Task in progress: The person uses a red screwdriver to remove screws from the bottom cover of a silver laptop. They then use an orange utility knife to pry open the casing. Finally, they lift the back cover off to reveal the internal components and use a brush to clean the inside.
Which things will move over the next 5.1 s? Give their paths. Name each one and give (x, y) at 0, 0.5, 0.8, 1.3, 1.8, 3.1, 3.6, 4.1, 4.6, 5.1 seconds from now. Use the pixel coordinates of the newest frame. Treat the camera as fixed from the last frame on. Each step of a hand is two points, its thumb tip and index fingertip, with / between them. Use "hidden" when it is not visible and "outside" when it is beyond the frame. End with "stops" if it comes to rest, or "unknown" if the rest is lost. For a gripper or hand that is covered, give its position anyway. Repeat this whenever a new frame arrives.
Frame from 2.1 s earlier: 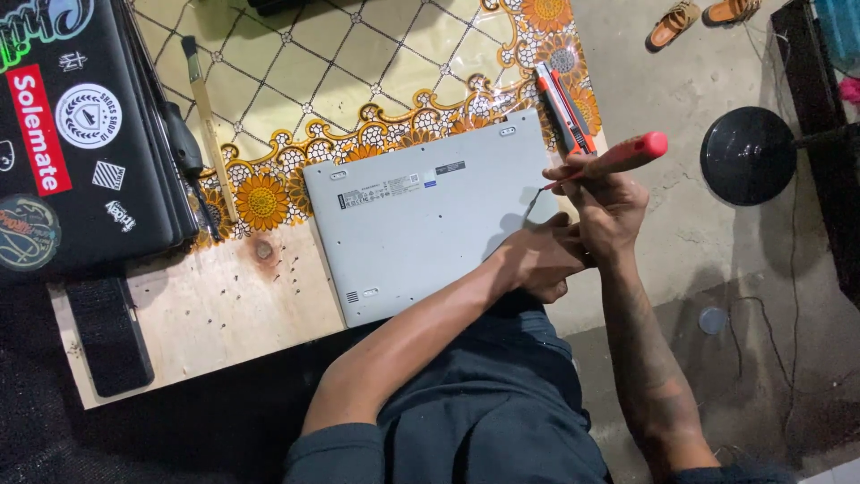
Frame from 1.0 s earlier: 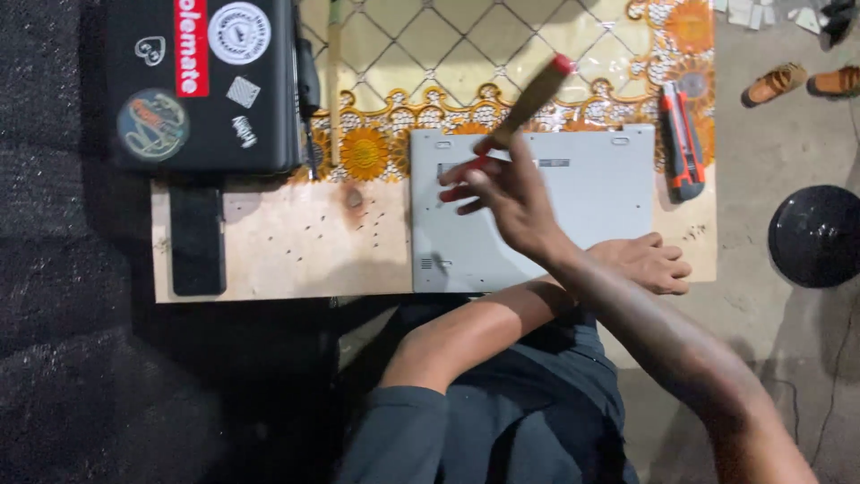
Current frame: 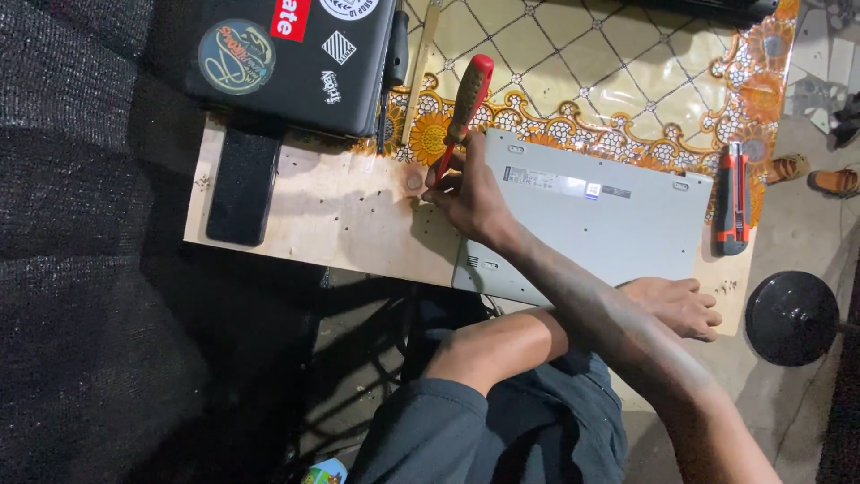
red screwdriver: (457, 129) (463, 128) (476, 127) (831, 274) (701, 348) (729, 338) (734, 332) (735, 332) (721, 333) (732, 329)
silver laptop bottom cover: (583, 227) (583, 227) (583, 227) (583, 227) (583, 227) (592, 227) (591, 223) (615, 230) (669, 199) (598, 91)
left hand: (692, 327)/(696, 340) (688, 322)/(694, 338) (688, 320)/(693, 338) (674, 333)/(675, 330) (666, 344)/(670, 337) (469, 290)/(505, 234) (456, 279)/(492, 224) (472, 278)/(523, 241) (537, 182)/(550, 161) (454, 56)/(471, 42)
right hand: (430, 194)/(449, 139) (426, 196)/(453, 141) (423, 190)/(455, 132) (692, 270)/(726, 270) (636, 343)/(654, 349) (662, 320)/(681, 311) (669, 318)/(684, 307) (667, 322)/(683, 311) (655, 321)/(671, 315) (660, 316)/(675, 309)

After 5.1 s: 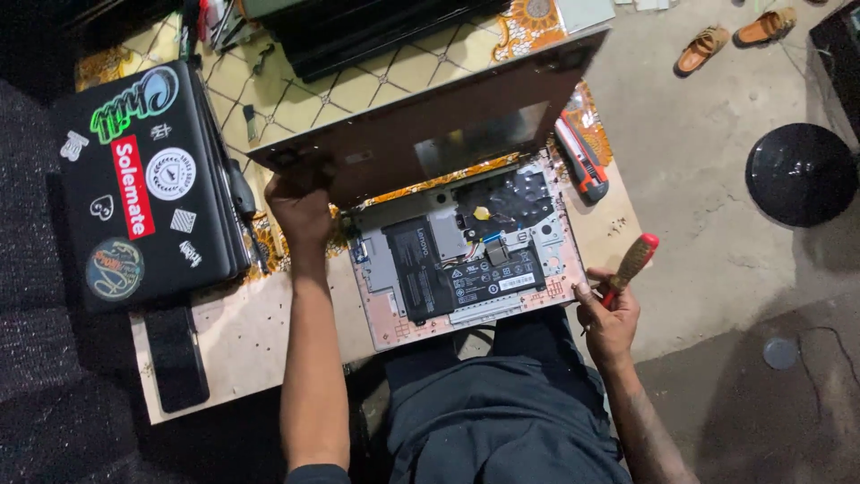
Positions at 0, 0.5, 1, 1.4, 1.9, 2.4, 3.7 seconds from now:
red screwdriver: (621, 280) (631, 272) (442, 146) (434, 130) stops
silver laptop bottom cover: (430, 124) (174, 168) (79, 347) (43, 376) (83, 398) (164, 350) (285, 240)
wooden-handled paintbrush: (251, 129) (251, 129) (251, 129) (251, 129) (266, 176) (293, 155) (470, 384)
left hand: (288, 172)/(295, 154) (170, 316)/(155, 281) outside/(65, 451) outside/(49, 482) outside/(110, 465) (161, 469)/(150, 433) (220, 382)/(199, 347)
right hand: (580, 286)/(592, 272) (628, 288)/(639, 274) (457, 153)/(452, 136) (434, 144)/(436, 115) (268, 237)/(274, 222) (321, 194)/(319, 170) (540, 392)/(518, 372)

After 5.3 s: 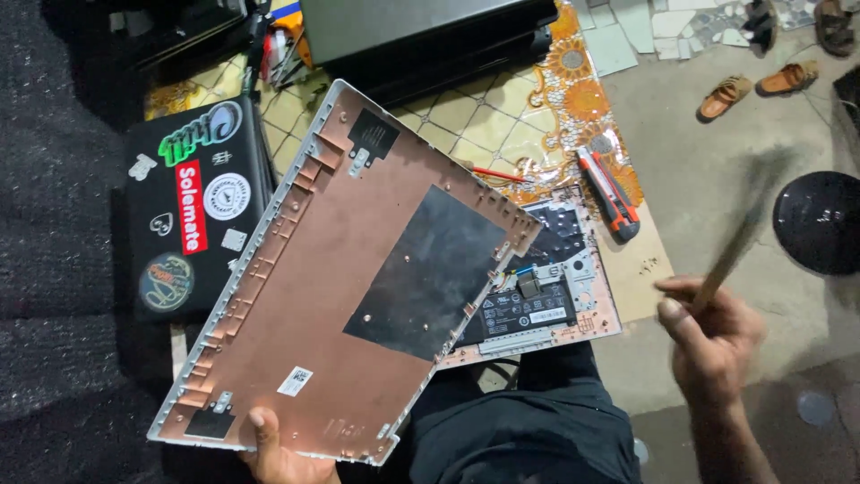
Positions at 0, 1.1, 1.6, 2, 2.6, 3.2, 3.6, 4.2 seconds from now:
silver laptop bottom cover: (347, 285) (404, 328) (412, 399) (405, 407) (394, 419) (403, 416) (297, 366) (408, 342)
wooden-handled paintbrush: (732, 249) (612, 211) (557, 221) (558, 279) (501, 326) (517, 298) (511, 223) (498, 243)
right hand: (662, 304)/(666, 295) (572, 301)/(565, 296) (525, 313)/(514, 308) (524, 323)/(535, 317) (537, 334)/(537, 320) (540, 324)/(539, 319) (558, 256)/(549, 241) (520, 244)/(515, 230)

